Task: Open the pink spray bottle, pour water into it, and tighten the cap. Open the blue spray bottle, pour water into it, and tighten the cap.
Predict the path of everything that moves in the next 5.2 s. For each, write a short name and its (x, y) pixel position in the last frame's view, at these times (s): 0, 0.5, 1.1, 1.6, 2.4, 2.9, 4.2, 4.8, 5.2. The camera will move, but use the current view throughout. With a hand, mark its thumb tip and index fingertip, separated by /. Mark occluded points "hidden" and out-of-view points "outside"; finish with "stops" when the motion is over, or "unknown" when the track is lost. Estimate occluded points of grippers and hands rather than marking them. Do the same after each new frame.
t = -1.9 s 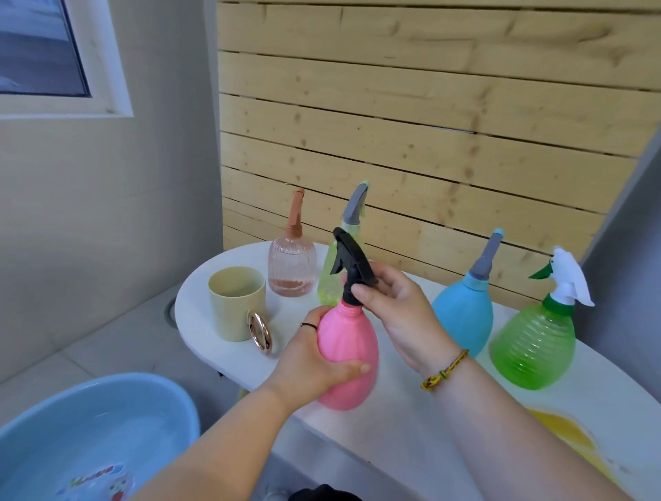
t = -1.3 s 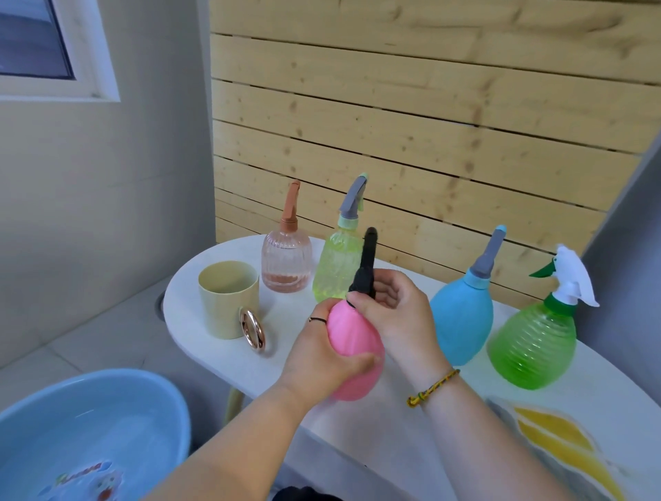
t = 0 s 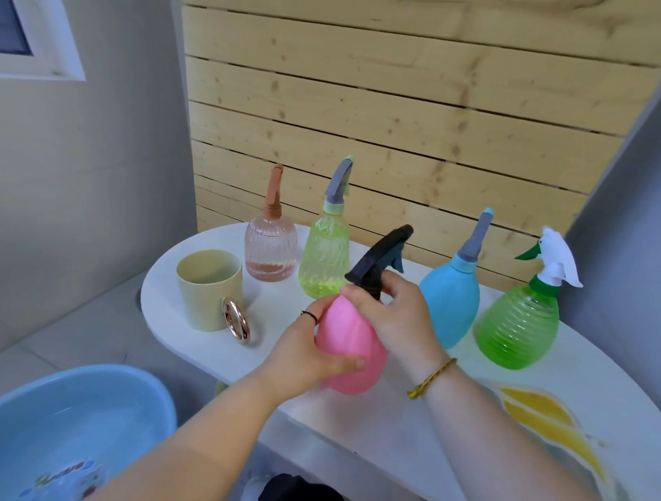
pink spray bottle: (351, 343) (353, 345) (361, 349) (366, 344) (376, 340) (375, 345) (387, 300) stops
black spray head: (379, 259) (387, 272) (360, 278) (358, 270) (354, 261) (364, 260) (402, 218) stops
blue spray bottle: (450, 303) (450, 303) (450, 303) (450, 303) (450, 303) (450, 303) (450, 303) (442, 308) (427, 316)
grey and blue spray head: (474, 239) (474, 239) (474, 239) (474, 239) (474, 239) (474, 239) (474, 239) (469, 238) (481, 223)
left hand: (362, 358)/(342, 292) (364, 360)/(342, 292) (357, 360)/(343, 298) (363, 369)/(346, 304) (373, 370)/(352, 285) (364, 360)/(350, 287) (333, 361)/(326, 315) (332, 357)/(326, 311) (389, 376)/(339, 291)
right hand: (339, 280)/(349, 279) (345, 289)/(348, 278) (361, 297)/(369, 286) (339, 287)/(347, 284) (337, 276)/(333, 282) (351, 305)/(339, 276) (408, 255)/(418, 236) (439, 254)/(453, 258) (438, 250)/(450, 257)

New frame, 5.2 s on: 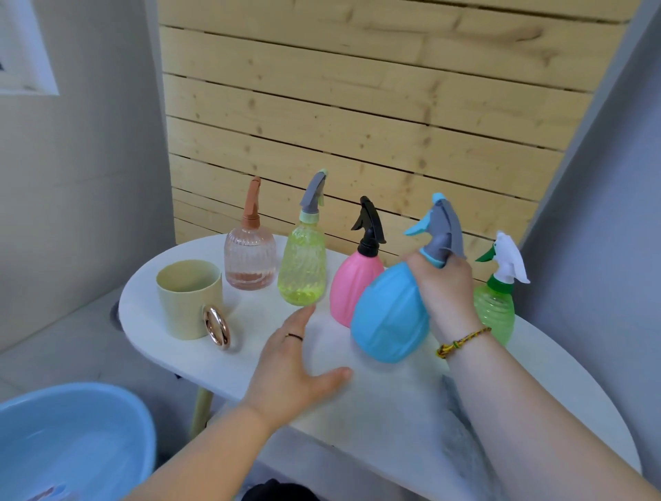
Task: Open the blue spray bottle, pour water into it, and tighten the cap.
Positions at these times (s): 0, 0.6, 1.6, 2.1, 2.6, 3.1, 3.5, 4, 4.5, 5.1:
blue spray bottle: (393, 312) (314, 347) (299, 340) (280, 344) (267, 367) (209, 390) (131, 413) (42, 416) outside outside
grey and blue spray head: (440, 228) (353, 228) (347, 222) (341, 246) (330, 231) (338, 264) (309, 338) (337, 324) (337, 324) hidden
cream mug with gold handle: (191, 299) (191, 299) (191, 299) (191, 299) (191, 299) (191, 299) (191, 299) (191, 299) (182, 297) outside
left hand: (361, 369)/(316, 294) (339, 386)/(305, 286) (318, 356)/(289, 300) (310, 359)/(276, 291) (289, 379)/(266, 303) (235, 382)/(220, 327) (152, 410)/(159, 342) (71, 410)/(87, 333) outside outside
right hand: (403, 253)/(414, 259) (304, 258)/(312, 273) (322, 232)/(323, 240) (307, 254)/(308, 262) (326, 259)/(333, 246) (339, 283)/(333, 257) (315, 347)/(306, 328) (232, 317)/(246, 293) (193, 317)/(190, 328) (15, 413)/(14, 429)

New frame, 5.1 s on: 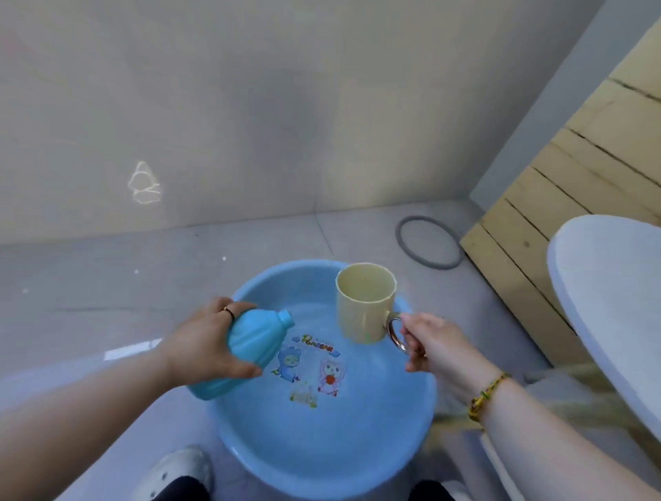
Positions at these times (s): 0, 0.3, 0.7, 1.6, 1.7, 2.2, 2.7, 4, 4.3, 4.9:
blue spray bottle: (246, 346) (243, 345) (255, 334) (265, 361) (264, 361) (268, 366) stops
cream mug with gold handle: (366, 302) (334, 337) (337, 348) (344, 359) (341, 354) (328, 341) (331, 330) stops
left hand: (260, 375)/(265, 301) (246, 372)/(253, 308) (261, 367)/(261, 300) (264, 397)/(272, 332) (264, 399)/(272, 333) (268, 400)/(277, 332) (271, 400)/(280, 335) (271, 403)/(278, 342) stops
right hand: (400, 311)/(404, 332) (356, 343)/(364, 358) (350, 365)/(358, 375) (348, 382)/(359, 393) (347, 373)/(364, 385) (352, 359)/(366, 376) (354, 349)/(376, 372) stops

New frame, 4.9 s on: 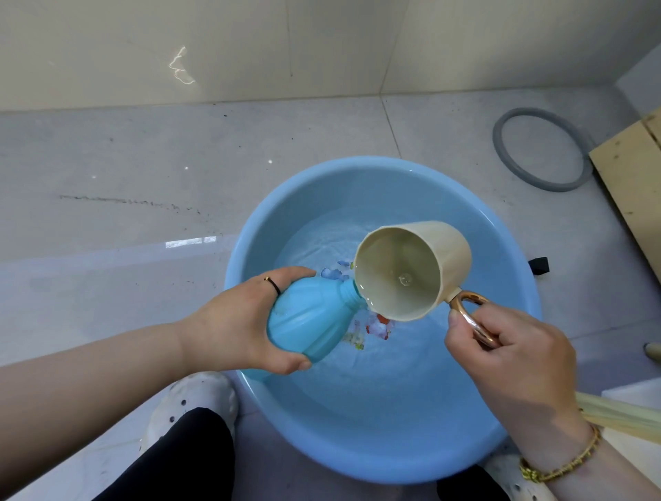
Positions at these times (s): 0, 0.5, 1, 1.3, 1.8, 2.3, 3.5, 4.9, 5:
cream mug with gold handle: (411, 270) (412, 269) (414, 266) (415, 264) (416, 260) (413, 255) (421, 233) (442, 289) (443, 280)
right hand: (455, 312)/(489, 349) (456, 310)/(487, 350) (458, 307)/(487, 347) (458, 307)/(482, 355) (458, 303)/(481, 352) (455, 298)/(475, 348) (453, 291)/(473, 333) (462, 336)/(478, 352) (462, 345)/(473, 343)

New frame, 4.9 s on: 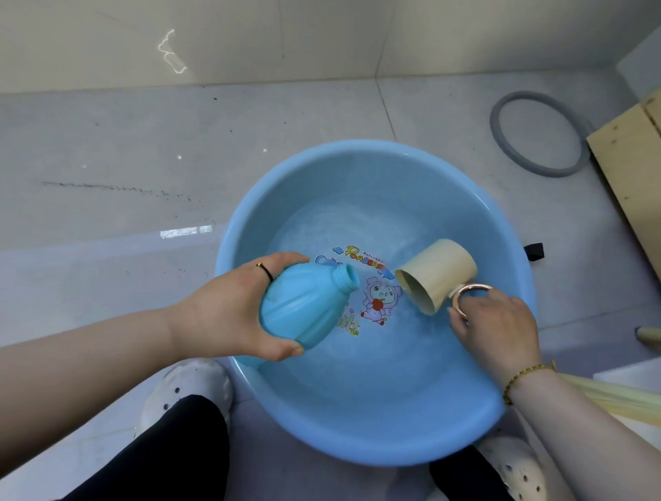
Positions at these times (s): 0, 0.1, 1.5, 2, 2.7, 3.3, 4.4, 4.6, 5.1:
cream mug with gold handle: (437, 275) (438, 266) (421, 258) (401, 260) (406, 257) (407, 256) (409, 253) stops
right hand: (456, 322)/(472, 337) (457, 330)/(468, 328) (448, 289)/(460, 337) (447, 304)/(455, 344) (443, 303)/(461, 330) (444, 299)/(465, 334) (446, 298)/(469, 339) stops

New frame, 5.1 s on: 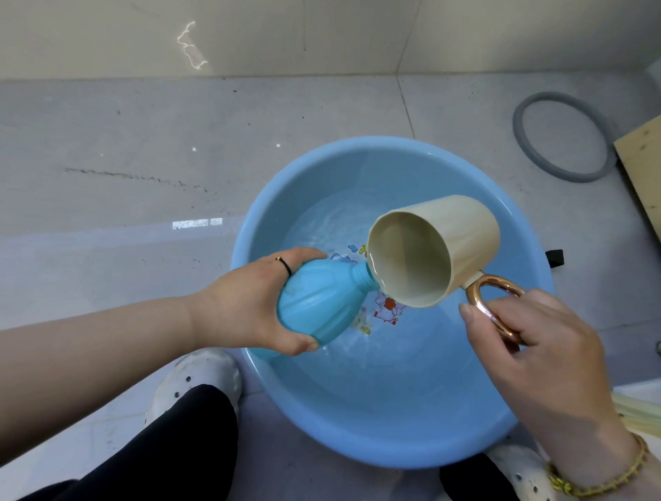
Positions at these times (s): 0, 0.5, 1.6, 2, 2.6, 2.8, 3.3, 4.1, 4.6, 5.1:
cream mug with gold handle: (433, 250) (434, 248) (434, 241) (433, 236) (432, 230) (429, 229) (424, 248) (433, 295) (417, 279) (420, 254)
right hand: (469, 302)/(491, 344) (469, 301)/(496, 346) (466, 293)/(494, 346) (463, 290)/(490, 344) (454, 295)/(474, 335) (450, 295)/(470, 327) (438, 310)/(443, 337) (432, 327)/(445, 333) (448, 308)/(450, 341) (459, 307)/(455, 343)

